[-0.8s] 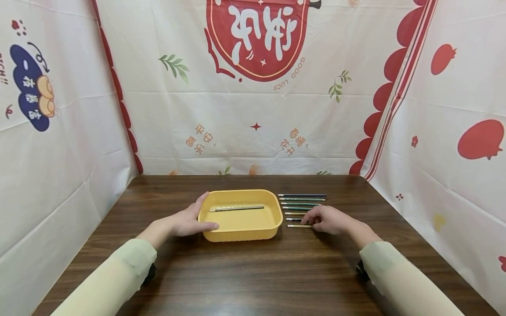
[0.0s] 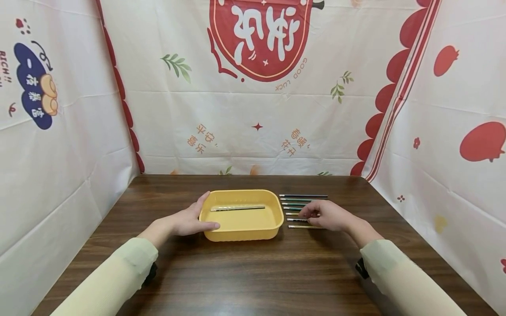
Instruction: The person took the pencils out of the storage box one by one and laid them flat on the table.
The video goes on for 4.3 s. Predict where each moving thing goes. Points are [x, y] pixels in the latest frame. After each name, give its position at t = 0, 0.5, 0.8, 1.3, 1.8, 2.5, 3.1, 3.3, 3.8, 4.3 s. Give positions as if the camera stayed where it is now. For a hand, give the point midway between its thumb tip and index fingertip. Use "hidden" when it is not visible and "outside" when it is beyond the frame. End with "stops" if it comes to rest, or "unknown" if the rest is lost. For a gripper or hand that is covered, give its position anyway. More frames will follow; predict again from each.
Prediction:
right hand: [312, 219] [299, 210] [289, 202] [268, 201] [250, 199] [241, 208] [241, 215] [241, 215] [242, 215] [241, 209]

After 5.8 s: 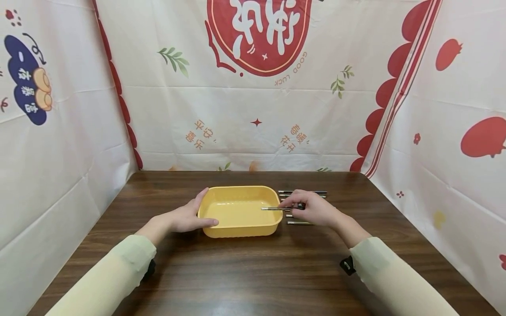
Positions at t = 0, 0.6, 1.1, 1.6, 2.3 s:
dark pencil with silver end: [288, 208] [314, 221] [316, 231] stops
right hand: [293, 210] [322, 223] [320, 231] stops

